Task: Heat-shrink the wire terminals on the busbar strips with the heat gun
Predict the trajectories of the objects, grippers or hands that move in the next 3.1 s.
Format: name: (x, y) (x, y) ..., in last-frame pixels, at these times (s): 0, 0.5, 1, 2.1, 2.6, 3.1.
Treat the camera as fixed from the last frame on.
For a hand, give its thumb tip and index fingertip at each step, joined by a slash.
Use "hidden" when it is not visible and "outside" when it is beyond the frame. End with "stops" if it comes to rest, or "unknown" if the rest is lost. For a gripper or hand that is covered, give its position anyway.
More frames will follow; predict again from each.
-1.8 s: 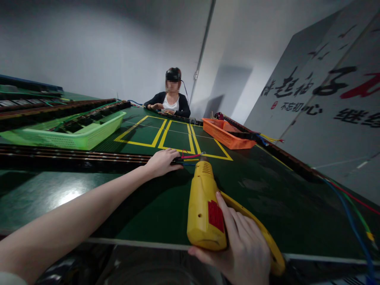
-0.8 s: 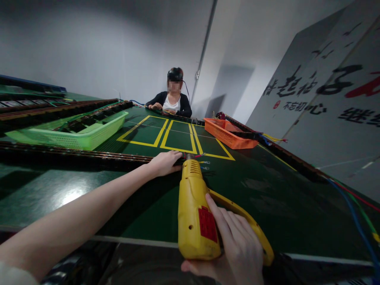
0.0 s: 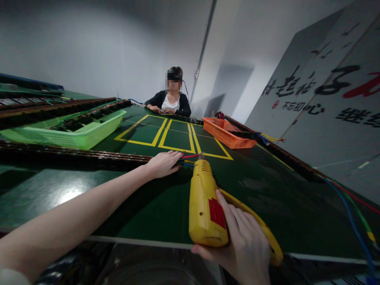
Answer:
yellow heat gun: (207, 206) (186, 223) (198, 210) hidden hidden (235, 164)
black busbar strip with red, yellow and blue leads: (89, 158) (92, 159) (94, 159) (127, 158) (131, 161) (132, 165)
left hand: (180, 166)/(182, 157) (178, 166)/(182, 158) (179, 166)/(180, 160) (180, 164)/(180, 158) (157, 170)/(160, 158) (141, 175)/(140, 160)
right hand: (191, 246)/(223, 191) outside/(202, 207) (180, 260)/(214, 193) unknown

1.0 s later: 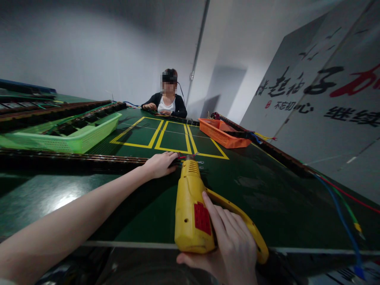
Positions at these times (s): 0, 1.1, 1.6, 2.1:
yellow heat gun: (194, 210) hidden hidden (230, 163)
black busbar strip with red, yellow and blue leads: (89, 163) (123, 161) (127, 164) (128, 168)
left hand: (176, 167)/(177, 161) (177, 165)/(177, 159) (153, 172)/(157, 159) (137, 177)/(137, 162)

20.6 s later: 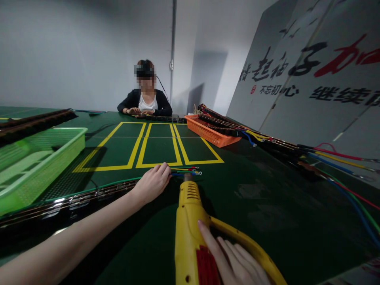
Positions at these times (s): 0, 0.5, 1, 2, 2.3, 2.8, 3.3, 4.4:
yellow heat gun: (208, 237) (180, 243) (212, 235) (192, 241) (205, 235) (161, 244) (182, 242) (164, 244)
left hand: (170, 176)/(169, 174) (169, 176)/(169, 176) (169, 176)/(170, 174) (164, 167)/(167, 175) (166, 166)/(168, 175) (166, 164)/(168, 172) (166, 164)/(168, 174) (167, 171)/(168, 175)

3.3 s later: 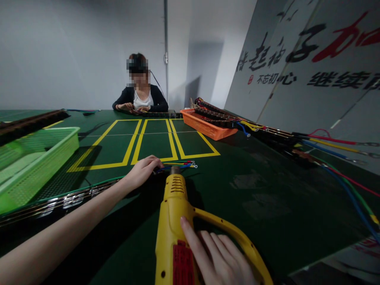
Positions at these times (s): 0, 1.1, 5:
yellow heat gun: (177, 233) (159, 235) hidden
right hand: (202, 258)/(185, 218) (174, 262)/(166, 226) unknown

